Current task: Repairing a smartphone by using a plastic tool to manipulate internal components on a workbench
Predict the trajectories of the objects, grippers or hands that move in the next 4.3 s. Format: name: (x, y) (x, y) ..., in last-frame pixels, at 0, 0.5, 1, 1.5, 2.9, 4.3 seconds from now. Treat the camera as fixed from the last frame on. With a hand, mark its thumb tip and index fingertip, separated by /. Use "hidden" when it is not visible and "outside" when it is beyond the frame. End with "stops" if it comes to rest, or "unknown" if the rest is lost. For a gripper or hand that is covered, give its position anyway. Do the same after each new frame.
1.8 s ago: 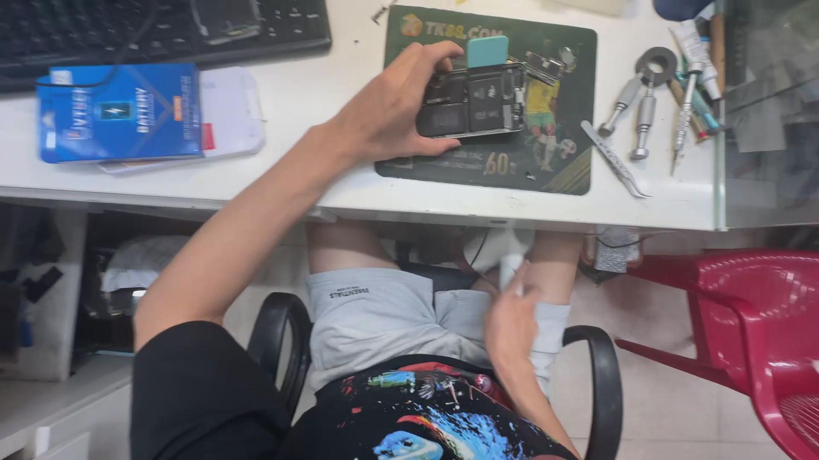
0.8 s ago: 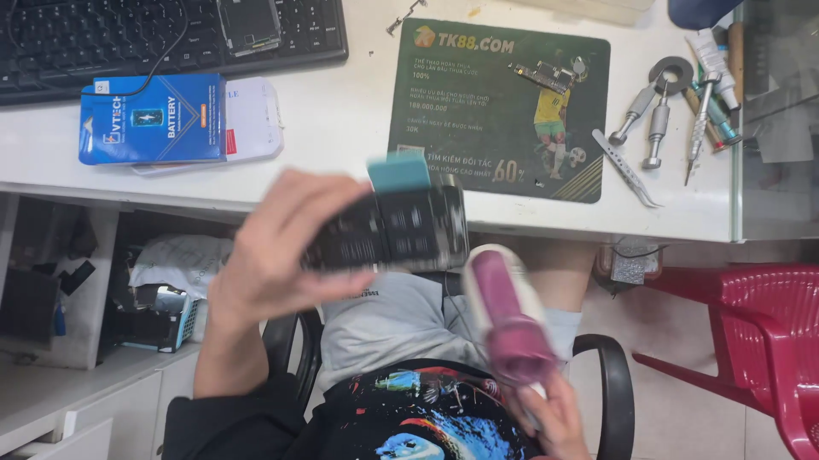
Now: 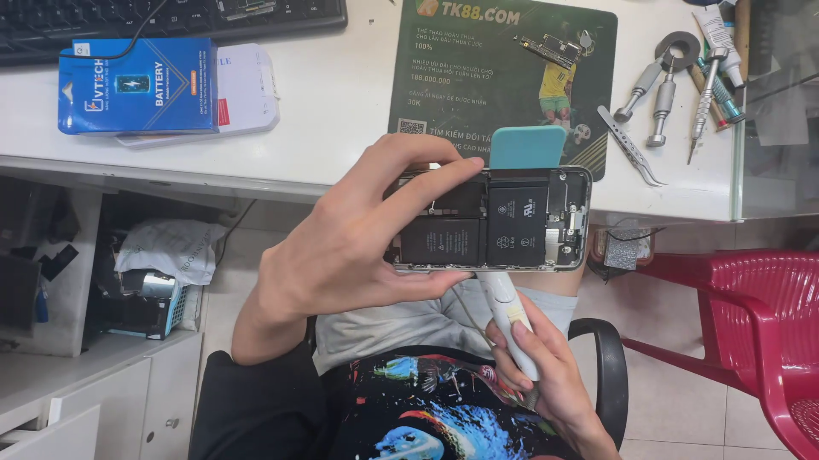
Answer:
opened smartphone: (486, 218) (461, 244) (494, 262) (545, 254) (513, 252) (515, 241)
pink and white hair dryer: (499, 291) (467, 288) (486, 306) (496, 301) stops
teal plastic pry card: (527, 147) (494, 198) (530, 210) (597, 189) (550, 201) (554, 191)
left hand: (474, 265)/(473, 163) (453, 278)/(462, 203) (472, 298)/(473, 243) (507, 290)/(515, 214) (488, 286)/(485, 227) (494, 274)/(494, 217)
right hand: (513, 324)/(484, 294) (475, 317)/(462, 295) (494, 326)/(485, 292) (503, 324)/(493, 284) (502, 317)/(491, 291) (508, 312)/(495, 284)

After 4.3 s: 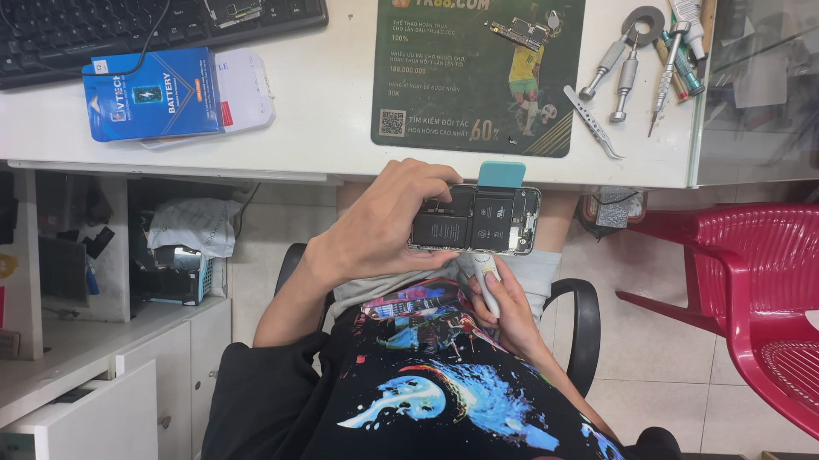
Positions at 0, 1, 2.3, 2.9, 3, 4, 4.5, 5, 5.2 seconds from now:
teal plastic pry card: (502, 175) (502, 183) (495, 185) (491, 186) (490, 184) (479, 176) stops
left hand: (456, 245)/(449, 200) (463, 248)/(466, 182) (457, 255)/(466, 184) (456, 258)/(454, 188) (459, 260)/(450, 191) (445, 250)/(445, 186) (444, 246)/(448, 183) (447, 246)/(448, 171) (453, 251)/(455, 172)

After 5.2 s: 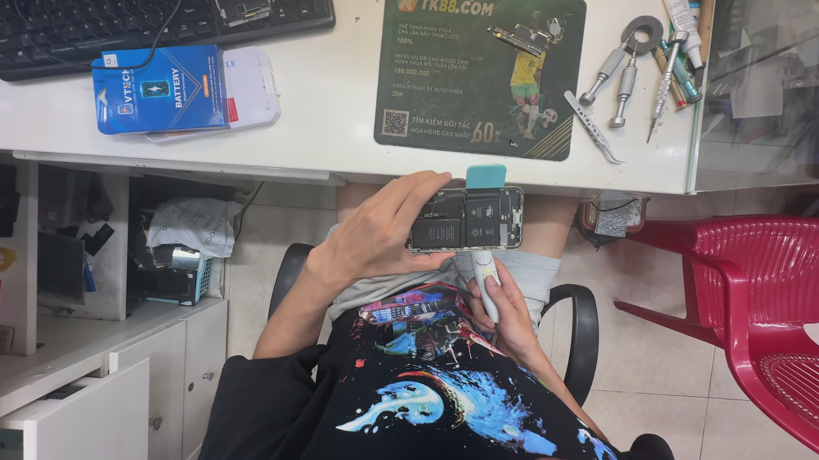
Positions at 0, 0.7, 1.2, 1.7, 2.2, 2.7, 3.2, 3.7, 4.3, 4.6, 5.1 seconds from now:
opened smartphone: (462, 220) (460, 218) (456, 219) (465, 220) (476, 211) (475, 216) (476, 243) (474, 243) (474, 247) (474, 238) (468, 236)
teal plastic pry card: (486, 176) (485, 175) (481, 174) (495, 172) (507, 164) (506, 171) (504, 193) (505, 198) (505, 200) (506, 191) (497, 189)
left hand: (454, 250)/(458, 171) (451, 247)/(455, 166) (456, 248)/(458, 171) (458, 248)/(465, 174) (461, 236)/(459, 190) (459, 245)/(462, 192) (458, 272)/(460, 219) (460, 271)/(459, 220) (461, 277)/(457, 220) (458, 264)/(461, 208) (450, 260)/(458, 199)

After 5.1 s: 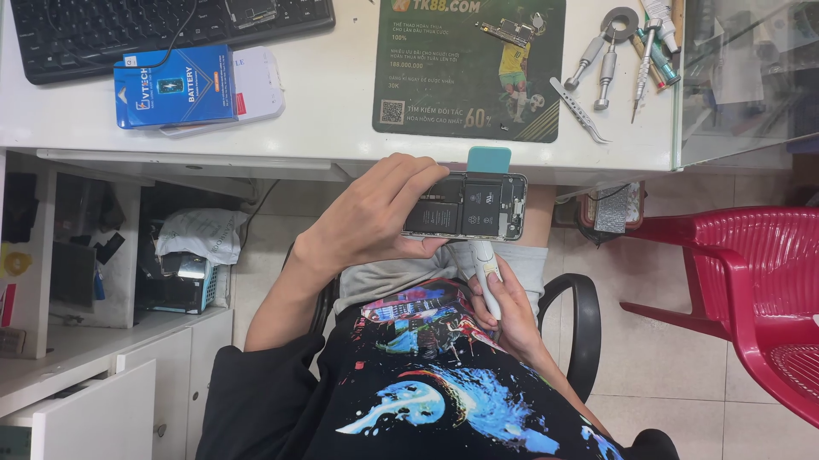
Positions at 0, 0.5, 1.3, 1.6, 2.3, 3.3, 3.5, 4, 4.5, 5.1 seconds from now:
opened smartphone: (462, 206) (458, 210) (462, 210) (462, 205) (454, 203) (452, 206) (450, 201) stops
pink and white hair dryer: (482, 253) (483, 260) (501, 262) (501, 258) (479, 256) stops
teal plastic pry card: (488, 160) (491, 170) (505, 187) (504, 182) (478, 158) (478, 160) (474, 154) stops
left hand: (447, 232)/(451, 168) (437, 228)/(448, 170) (422, 222)/(460, 169) (423, 220)/(459, 166) (447, 232)/(437, 171) (447, 233)/(436, 168) (447, 234)/(426, 156) (442, 227)/(414, 148) stops
right hand: (490, 273)/(479, 246) (493, 273)/(481, 246) (516, 269)/(497, 247) (516, 268)/(497, 247) (496, 276)/(482, 251) stops

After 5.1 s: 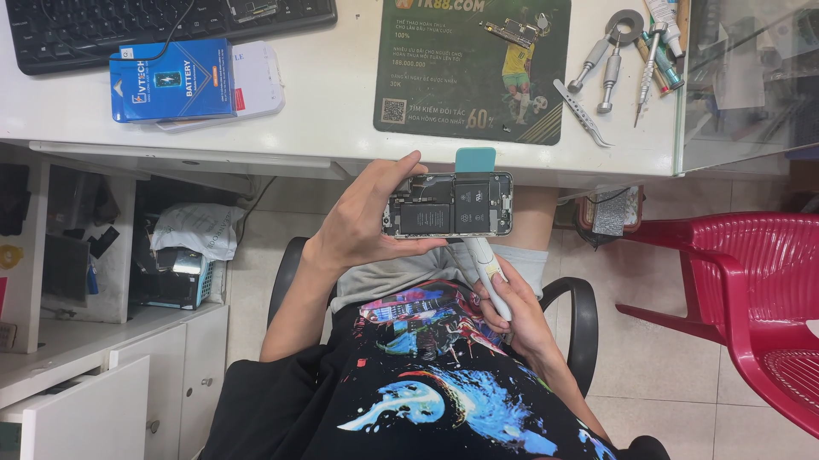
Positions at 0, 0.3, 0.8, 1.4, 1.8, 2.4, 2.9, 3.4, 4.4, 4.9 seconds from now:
opened smartphone: (448, 206) (448, 205) (450, 207) (450, 209) (451, 207) (463, 199) (466, 203) (462, 202) (465, 196) (466, 183)
pink and white hair dryer: (479, 253) (479, 253) (479, 255) (480, 255) (479, 255) (481, 251) (484, 252) (483, 250) (482, 246) (468, 239)
teal plastic pry card: (475, 160) (476, 160) (480, 162) (480, 164) (480, 162) (497, 150) (502, 156) (497, 154) (502, 147) (499, 134)
left hand: (444, 231)/(421, 150) (443, 230)/(424, 152) (444, 232)/(428, 155) (446, 235)/(429, 159) (446, 233)/(429, 156) (458, 228)/(441, 141) (459, 232)/(445, 144) (457, 231)/(442, 145) (459, 224)/(444, 139) (461, 218)/(440, 135)
right hand: (494, 275)/(479, 249) (494, 275)/(479, 249) (494, 274)/(480, 248) (495, 274)/(480, 249) (494, 275)/(480, 249) (498, 274)/(483, 246) (498, 273)/(484, 245) (498, 274)/(485, 247) (484, 262)/(477, 250) (466, 260)/(466, 251)

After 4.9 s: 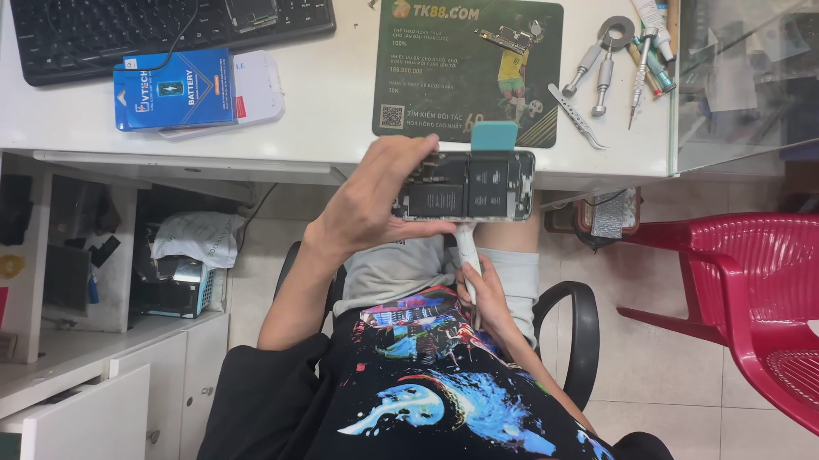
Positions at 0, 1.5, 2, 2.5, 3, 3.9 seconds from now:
opened smartphone: (463, 185) (450, 99) stops
teal plastic pry card: (494, 137) (471, 61) stops
left hand: (459, 220)/(437, 138) (441, 130)/(438, 56) (442, 121)/(442, 60) stops
right hand: (466, 264)/(465, 255) (422, 200)/(424, 190) (519, 88)/(511, 77) (468, 51)/(472, 55) (468, 55)/(471, 66) (466, 59)/(469, 66)

